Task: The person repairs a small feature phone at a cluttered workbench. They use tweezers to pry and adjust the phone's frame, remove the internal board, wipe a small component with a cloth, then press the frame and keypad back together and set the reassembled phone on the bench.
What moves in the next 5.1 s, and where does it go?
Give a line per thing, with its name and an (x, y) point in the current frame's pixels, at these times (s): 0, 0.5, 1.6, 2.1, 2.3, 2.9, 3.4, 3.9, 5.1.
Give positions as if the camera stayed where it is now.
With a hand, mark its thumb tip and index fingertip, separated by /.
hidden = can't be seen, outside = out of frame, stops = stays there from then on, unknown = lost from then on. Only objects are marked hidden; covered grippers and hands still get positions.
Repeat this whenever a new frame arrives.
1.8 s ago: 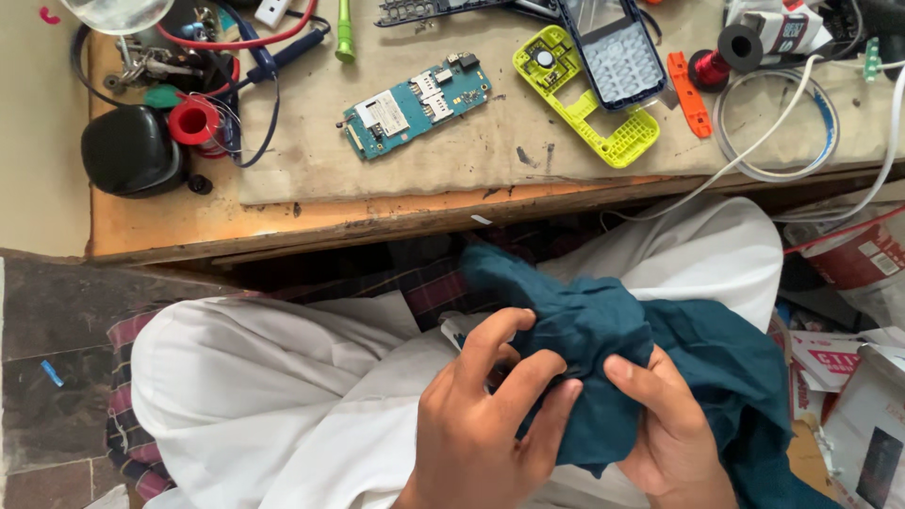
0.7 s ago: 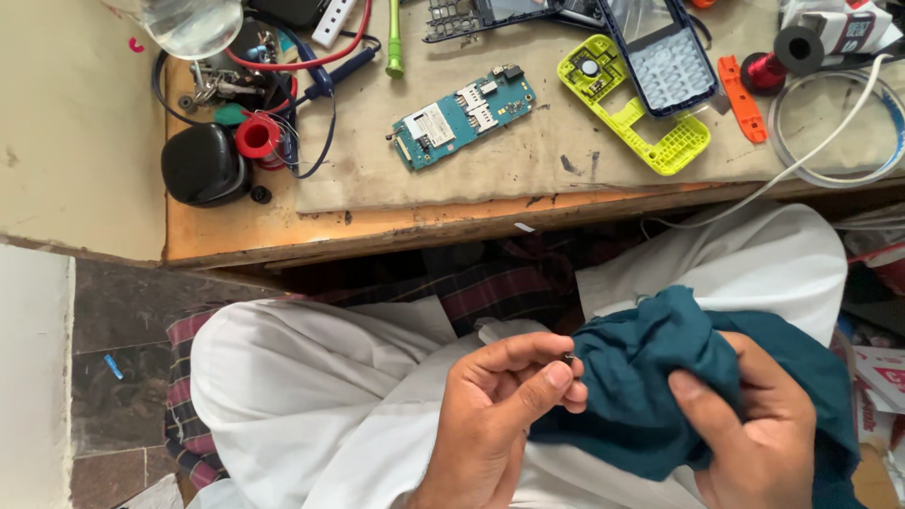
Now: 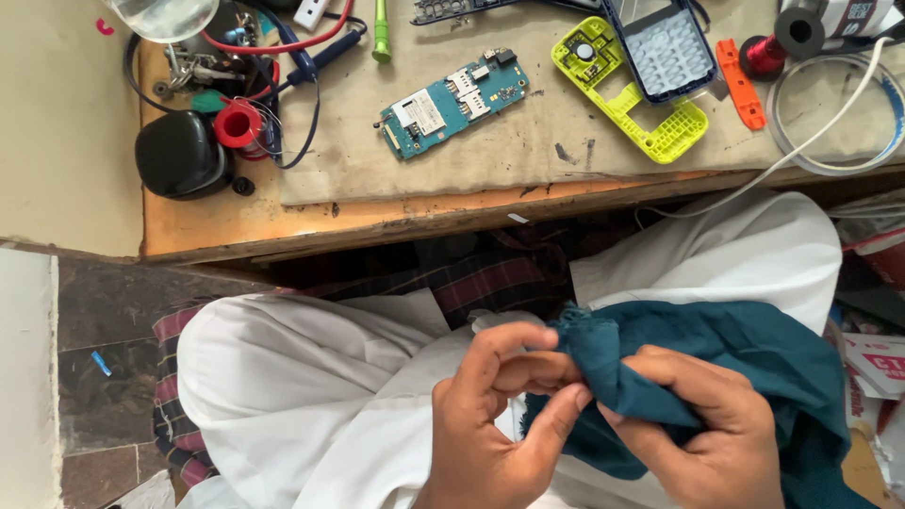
dark teal cloth: (693, 368) (697, 366) (699, 351) (683, 385) (695, 382) (710, 375) (709, 370) (718, 365) (715, 348)
tiny black rectangular phone component: hidden hidden hidden (590, 413) (595, 430) (610, 443) (607, 435) (605, 426) (617, 429)
left hand: (581, 391)/(553, 334) (593, 397)/(587, 369) (584, 399)/(593, 389) (578, 421)/(590, 407) (580, 434)/(590, 416) (595, 450)/(603, 427) (594, 443)/(600, 423) (586, 431)/(603, 416) (598, 431)/(609, 417)
right hand: (609, 407)/(614, 378) (616, 383)/(603, 371) (618, 425)/(629, 387) (728, 392)/(743, 341) (686, 406)/(709, 348) (628, 463)/(643, 412) (628, 463)/(649, 423) (617, 451)/(641, 405) (642, 437)/(655, 405)

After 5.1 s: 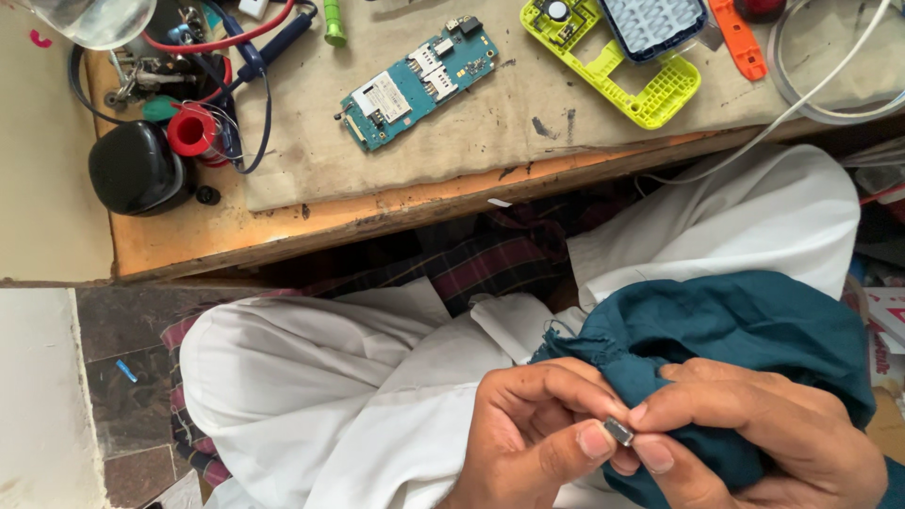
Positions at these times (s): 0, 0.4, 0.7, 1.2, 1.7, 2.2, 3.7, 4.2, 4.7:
dark teal cloth: (721, 339) (717, 335) (715, 329) (661, 300) (681, 298) (720, 324) (709, 360) hidden hidden
tiny black rectangular phone component: (618, 431) (623, 436) (629, 436) (603, 393) (597, 360) (650, 420) (625, 429) hidden hidden
left hand: (598, 435)/(610, 419) (602, 436)/(612, 425) (606, 433)/(618, 423) (594, 397)/(588, 376) (603, 368)/(593, 341) (638, 430)/(628, 406) (603, 439)/(601, 414) (566, 350)/(579, 329) unknown
right hand: (645, 439)/(657, 404) (650, 435)/(668, 411) (653, 427)/(673, 410) (632, 373)/(657, 299) (700, 432)/(670, 378) (709, 426)/(718, 389) (750, 420)/(757, 418) (831, 290)/(819, 288) (637, 106)/(642, 70)

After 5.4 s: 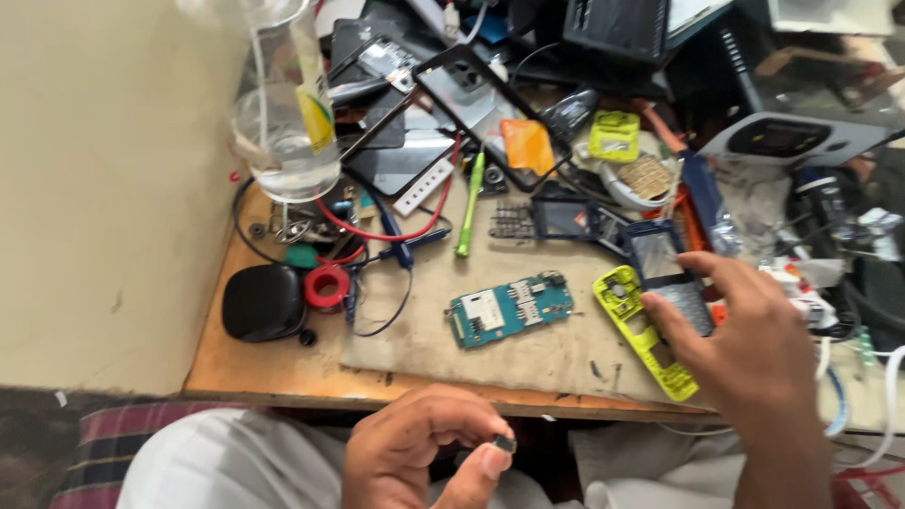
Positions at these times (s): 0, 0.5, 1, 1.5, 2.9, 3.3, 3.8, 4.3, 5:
tiny black rectangular phone component: (503, 443) (520, 445) (512, 451) (519, 462) (613, 447) (608, 467) (603, 475) stops
dark blue phone front frame with keypad: (667, 280) (678, 293) (565, 453) (541, 479) outside outside outside outside outside
left hand: (495, 452)/(492, 429) (507, 450)/(510, 430) (501, 457)/(501, 440) (508, 474)/(512, 461) (550, 490)/(536, 459) outside/(542, 469) outside/(560, 475) outside/(564, 455) outside/(569, 464)
right hand: (649, 301)/(687, 262) (693, 305)/(706, 286) (580, 483)/(597, 439) (548, 498)/(568, 453) (612, 460)/(625, 434) (617, 484)/(627, 454) (613, 493)/(623, 462) (612, 498)/(623, 468) (612, 502)/(622, 459)

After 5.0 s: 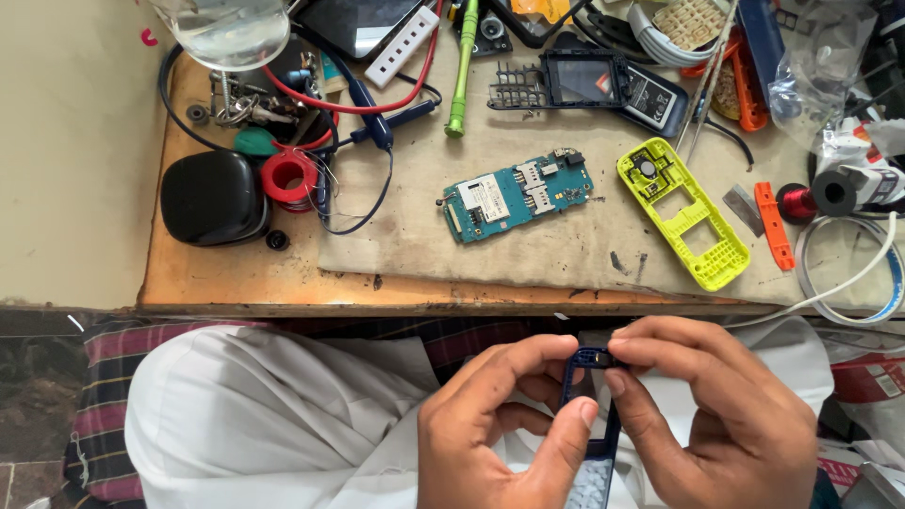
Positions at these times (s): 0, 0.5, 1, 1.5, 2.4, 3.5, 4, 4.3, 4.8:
tiny black rectangular phone component: (602, 358) (616, 367) (632, 392) (614, 371) (606, 367) (615, 414) (613, 409) (607, 404) (598, 396)
dark blue phone front frame with keypad: (593, 438) (600, 440) (596, 446) (602, 442) (598, 444) (561, 459) (561, 454) (559, 452) (554, 448)
left hand: (583, 404)/(570, 343) (583, 399)/(572, 346) (593, 416)/(589, 374) (584, 400)/(576, 350) (584, 403)/(581, 353) (606, 418)/(596, 382) (608, 414)/(598, 380) (608, 411)/(596, 379) (586, 399)/(575, 381)
right hand: (614, 378)/(628, 335) (643, 391)/(632, 350) (654, 408)/(640, 378) (628, 390)/(648, 355) (622, 388)/(635, 360) (634, 433)/(633, 398) (632, 425)/(634, 394) (625, 419)/(631, 393) (622, 426)/(614, 394)

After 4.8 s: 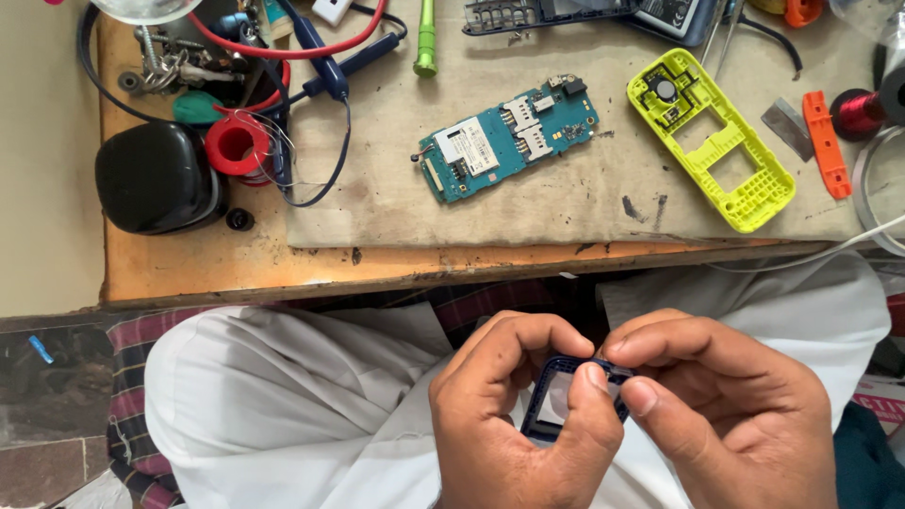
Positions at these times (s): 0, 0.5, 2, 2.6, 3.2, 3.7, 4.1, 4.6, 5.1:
tiny black rectangular phone component: (610, 362) (603, 353) (601, 343) (596, 336) (591, 330) (583, 325) (591, 265) (511, 169) (506, 46)
dark blue phone front frame with keypad: (561, 421) (596, 436) (602, 436) (597, 434) (585, 423) (581, 416) (586, 359) (506, 258) (519, 116)
teal phone circuit board: (508, 139) (508, 139) (508, 139) (508, 139) (508, 139) (508, 139) (508, 139) (508, 82) (522, 19)
left hand: (593, 371)/(581, 351) (588, 365)/(582, 333) (579, 372)/(572, 319) (575, 370)/(574, 317) (564, 361)/(562, 305) (562, 359)/(563, 302) (569, 287)/(568, 236) (486, 183)/(477, 157) (491, 70)/(473, 39)
right hand: (639, 391)/(628, 358) (641, 368)/(637, 342) (619, 366)/(626, 322) (612, 358)/(607, 328) (614, 339)/(613, 307) (604, 332)/(612, 310) (622, 263)/(625, 243) (517, 92)/(510, 28) (542, 78)/(542, 21)

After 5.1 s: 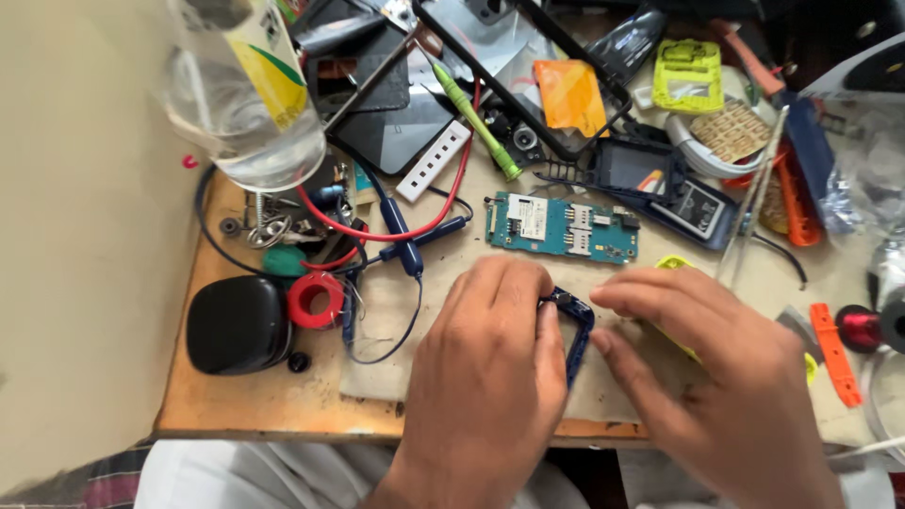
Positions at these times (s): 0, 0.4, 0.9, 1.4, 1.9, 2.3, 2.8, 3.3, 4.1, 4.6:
tiny black rectangular phone component: (571, 303) (549, 274) (563, 280) (569, 280) (577, 285) (580, 286) (579, 285) (582, 291) (594, 293) (594, 306)
dark blue phone front frame with keypad: (574, 353) (549, 313) (560, 300) (551, 260) (551, 260) (551, 260) (551, 260) (551, 260) (559, 295) (565, 303)
left hand: (555, 317)/(542, 291) (531, 282)/(522, 239) (544, 278)/(536, 244) (559, 281)/(549, 259) (565, 285)/(553, 262) (566, 287)/(554, 264) (566, 287)/(554, 264) (565, 286)/(551, 265) (552, 281)/(536, 242) (547, 292)/(540, 248)
right hand: (600, 330)/(606, 288) (558, 286)/(563, 253) (574, 286)/(577, 259) (579, 290)/(586, 267) (587, 299)/(593, 279) (593, 309)/(601, 280) (584, 305)/(594, 276) (591, 312)/(603, 282) (594, 301)/(605, 271) (606, 326)/(607, 293)

